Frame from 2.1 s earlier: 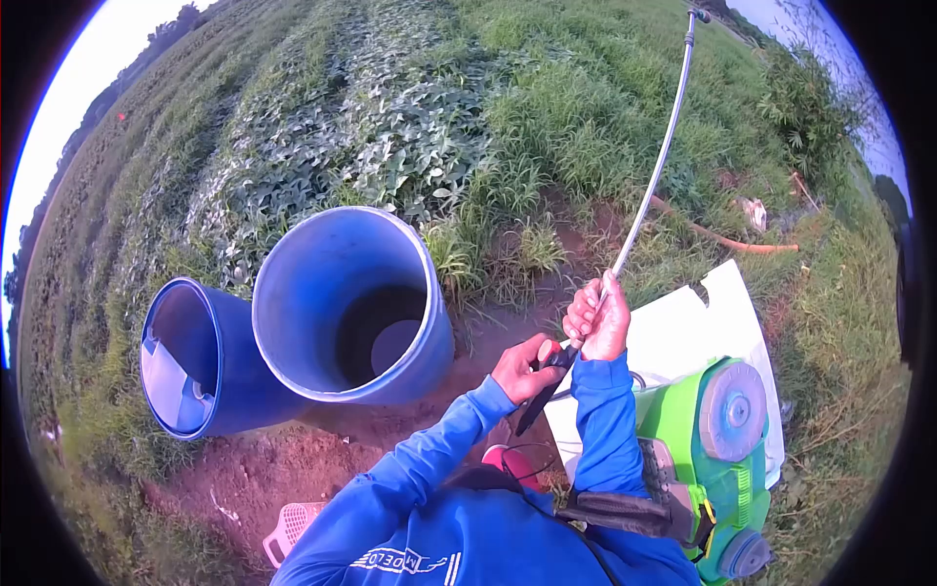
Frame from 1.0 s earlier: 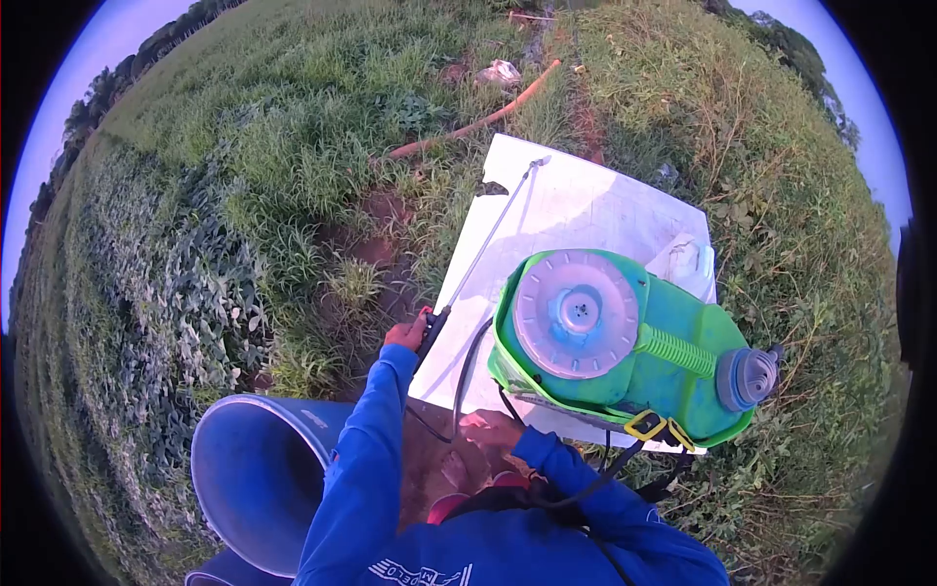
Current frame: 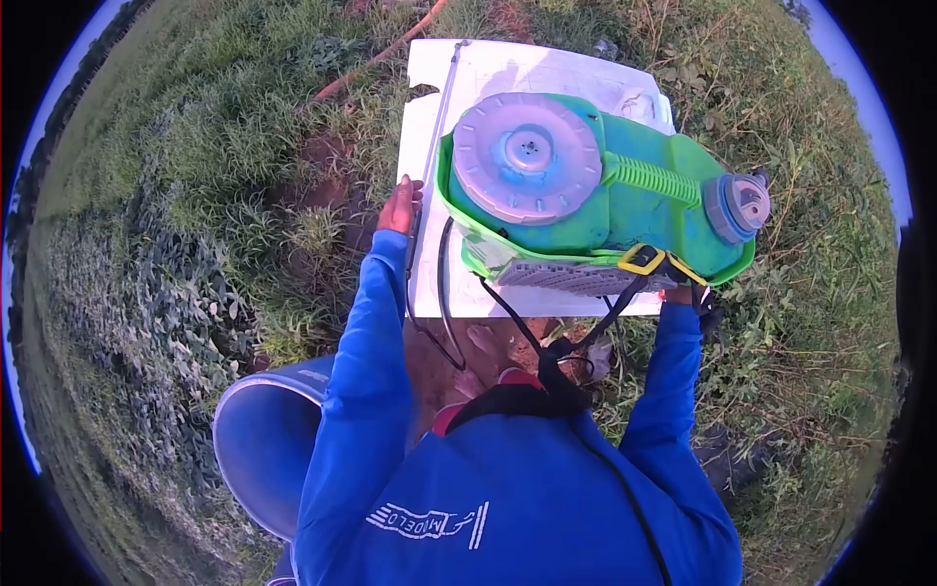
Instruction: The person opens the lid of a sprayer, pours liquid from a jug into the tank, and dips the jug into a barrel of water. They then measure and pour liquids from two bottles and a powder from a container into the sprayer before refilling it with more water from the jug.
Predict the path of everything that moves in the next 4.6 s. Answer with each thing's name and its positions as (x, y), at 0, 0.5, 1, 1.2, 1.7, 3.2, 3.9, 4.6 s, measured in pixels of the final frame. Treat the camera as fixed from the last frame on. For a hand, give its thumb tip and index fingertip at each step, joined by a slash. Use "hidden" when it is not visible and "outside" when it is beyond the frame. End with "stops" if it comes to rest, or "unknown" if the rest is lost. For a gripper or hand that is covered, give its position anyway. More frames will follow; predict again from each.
green backpack sprayer tank: (593, 201) (590, 189) (571, 172) (566, 172) (625, 169) (586, 176) (585, 171) (577, 163)
round gray sprayer lid: (526, 155) (526, 155) (526, 155) (526, 155) (514, 126) (504, 127) (493, 125) (475, 123)
left hand: (401, 177)/(419, 185) (417, 161)/(438, 144) (417, 173)/(437, 151) (420, 158)/(428, 146) (514, 190)/(518, 83) (508, 116)/(422, 113) (501, 77)/(425, 69) (463, 75)/(386, 118)
right hand: (719, 242)/(703, 222) (696, 259)/(689, 238) (699, 189)/(687, 177) (679, 202)/(669, 193) (744, 339)/(705, 330) (626, 148)/(639, 125) (626, 151)/(639, 131) (633, 150)/(644, 138)

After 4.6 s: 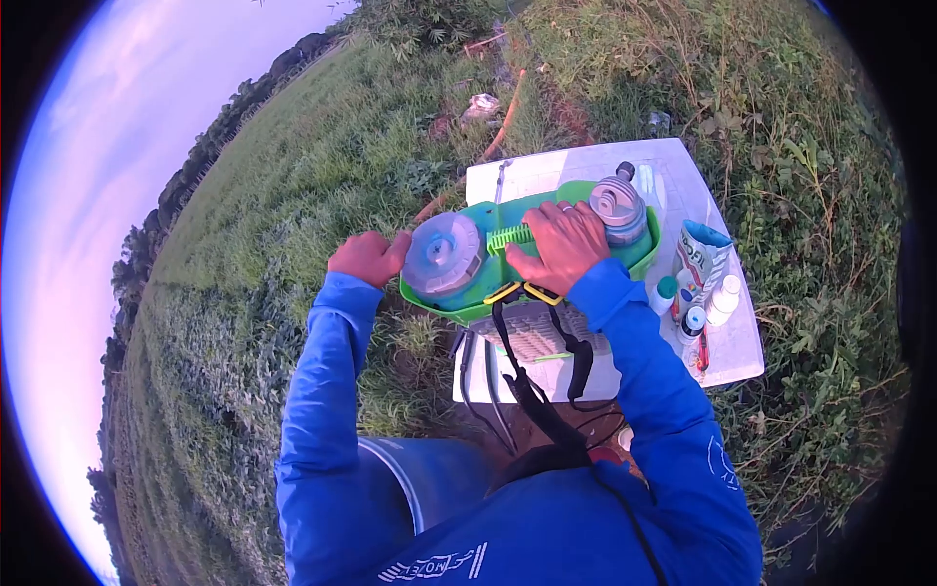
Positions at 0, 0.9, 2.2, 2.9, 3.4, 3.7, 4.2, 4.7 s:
round gray sprayer lid: (442, 253) (425, 233) (517, 235) stops
white plastic jug with handle: (650, 188) (650, 188) (650, 188) (650, 188) (642, 209) (639, 198) (599, 140) (443, 112)
left hand: (408, 232)/(382, 261) (441, 216)/(416, 195) (408, 283)/(421, 282) (472, 462)/(477, 465) (476, 457)/(481, 461) (486, 457)/(491, 460) (355, 340)/(363, 339) (409, 105)/(364, 86)
right hand: (516, 248)/(542, 231) (517, 249)/(541, 228) (548, 259)/(552, 246) (698, 233)/(702, 227) (632, 181)/(645, 188) (637, 174)/(636, 177) (598, 66)/(594, 92) outside/(422, 33)

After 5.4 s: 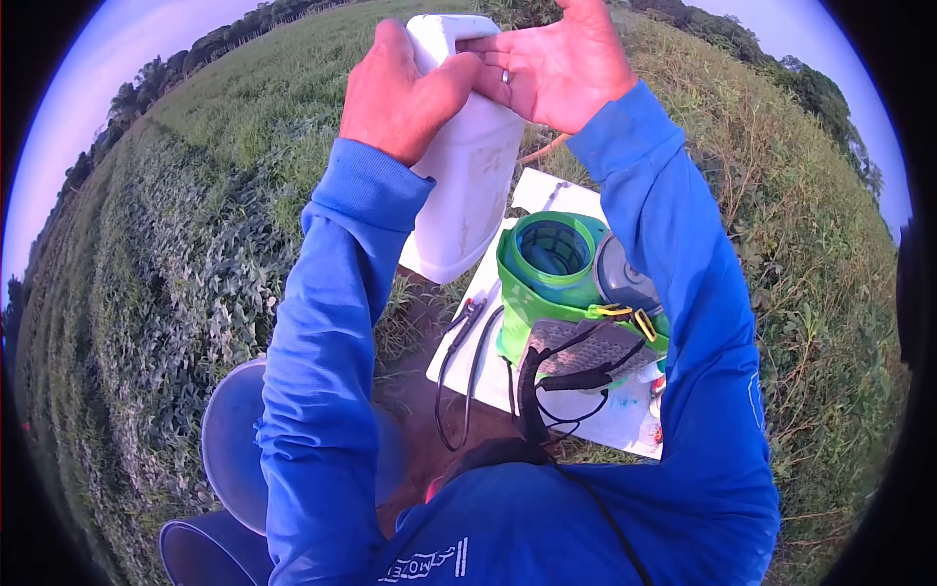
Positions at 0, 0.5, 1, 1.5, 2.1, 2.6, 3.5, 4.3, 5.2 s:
white plastic jug with handle: (461, 154) (424, 239) (417, 260) (450, 248) (468, 239) (477, 241) (495, 238) (511, 231) (359, 356)
left hand: (469, 65)/(420, 58) (388, 176)/(383, 162) (399, 226)/(387, 205) (515, 194)/(495, 167) (580, 195)/(560, 160) (595, 203)/(579, 166) (606, 199)/(593, 165) (612, 190)/(597, 155) (315, 369)/(299, 361)
right hand: outside/(440, 20) (444, 122)/(394, 153) (463, 330)/(475, 311) (466, 316)/(455, 281) (462, 300)/(443, 265) (460, 308)/(431, 276) (459, 296)/(417, 283) (471, 297)/(428, 289) (591, 422)/(560, 415)

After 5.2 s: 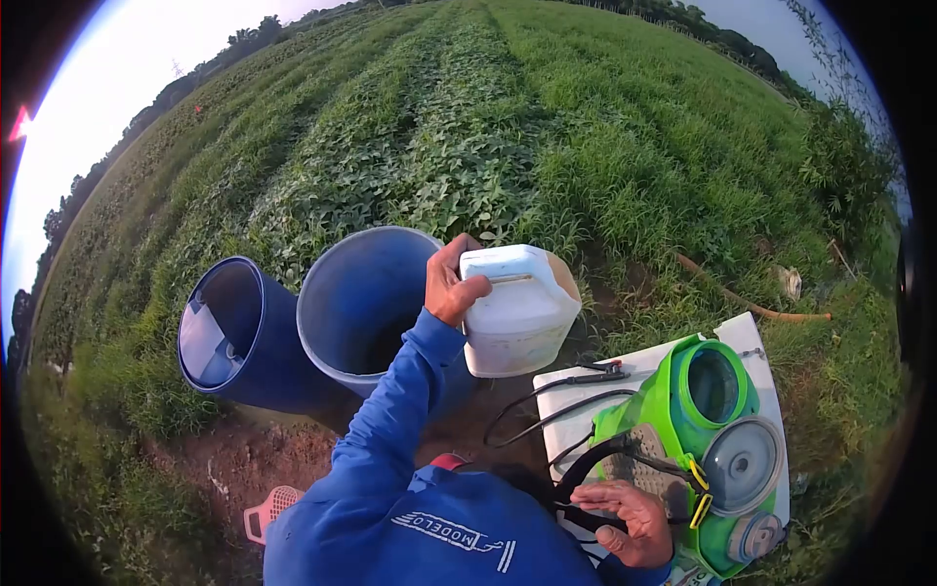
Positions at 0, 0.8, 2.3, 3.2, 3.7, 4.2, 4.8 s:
white plastic jug with handle: (517, 311) (441, 302) (491, 302) (503, 300) (515, 288) (529, 296) (521, 304)
left hand: (482, 284)/(476, 268) (394, 288)/(389, 277) (451, 286)/(445, 271) (456, 281)/(452, 264) (471, 268)/(461, 250) (491, 276)/(483, 257) (480, 281)/(477, 263)
right hand: (597, 528)/(587, 500) (737, 569)/(732, 546) (720, 544)/(722, 538) stops

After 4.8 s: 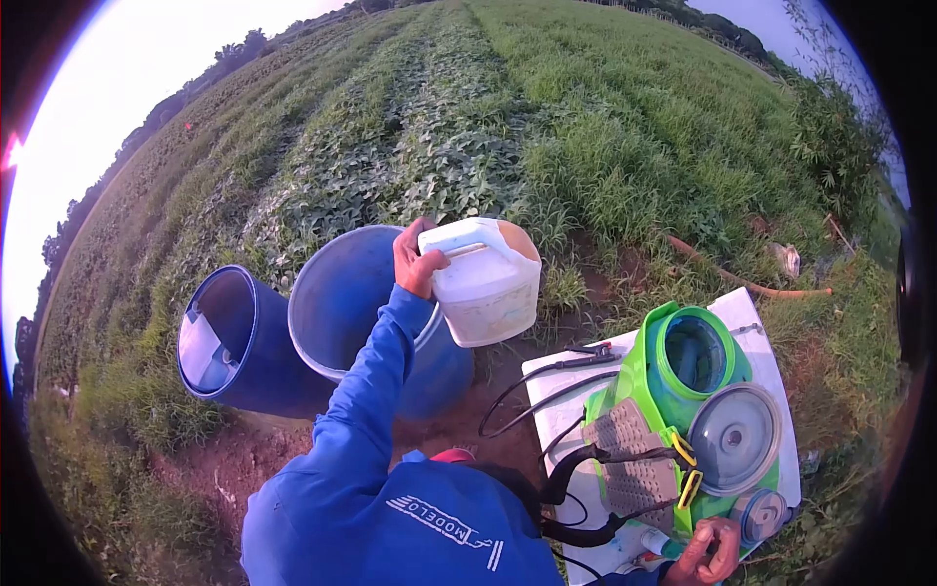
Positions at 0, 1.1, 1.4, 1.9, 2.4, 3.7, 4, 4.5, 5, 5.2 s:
white plastic jug with handle: (485, 281) (498, 285) (493, 287) (501, 286) (598, 222) (768, 364) (770, 372) (790, 324) (779, 328) (776, 321)
left hand: (442, 261)/(439, 245) (444, 254)/(446, 239) (440, 254)/(441, 239) (452, 244)/(455, 229) (560, 162)/(568, 136) (747, 361)/(782, 339) (747, 375)/(781, 362) (727, 417)/(769, 407) (714, 425)/(746, 418) (712, 415)/(739, 415)

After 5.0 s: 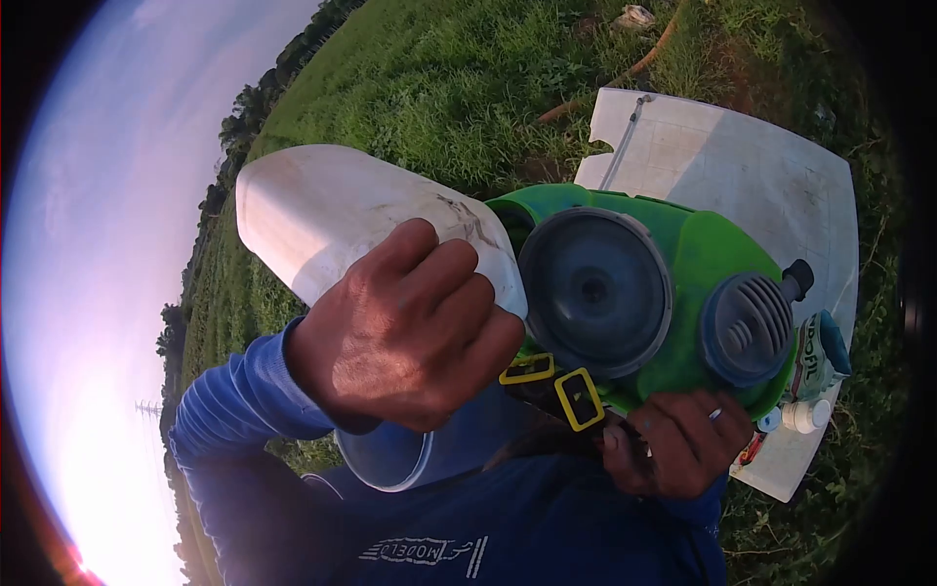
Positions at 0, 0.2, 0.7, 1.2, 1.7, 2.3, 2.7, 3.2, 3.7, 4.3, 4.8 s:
white plastic jug with handle: (373, 227) (375, 221) (342, 242) (327, 308) (316, 373) (437, 424) (464, 428) (480, 434) (481, 430) (481, 422) (471, 399)
left hand: (435, 369)/(449, 334) (421, 364)/(434, 341) (362, 356)/(359, 318) (310, 338)/(301, 324) (309, 393)/(301, 395) (432, 416)/(429, 418) (477, 417)/(472, 415) (499, 411)/(493, 410) (492, 403)/(490, 403) (488, 399)/(484, 399) (474, 409)/(470, 410)
right hand: (612, 425)/(645, 415) (611, 424)/(646, 412) (622, 398)/(646, 396) (660, 367)/(679, 386) (806, 373)/(837, 335) (544, 227)/(566, 199) (505, 226)/(522, 206) (503, 222)/(518, 207) (508, 222)/(524, 208) (518, 226)/(533, 212) (536, 229)/(553, 209)

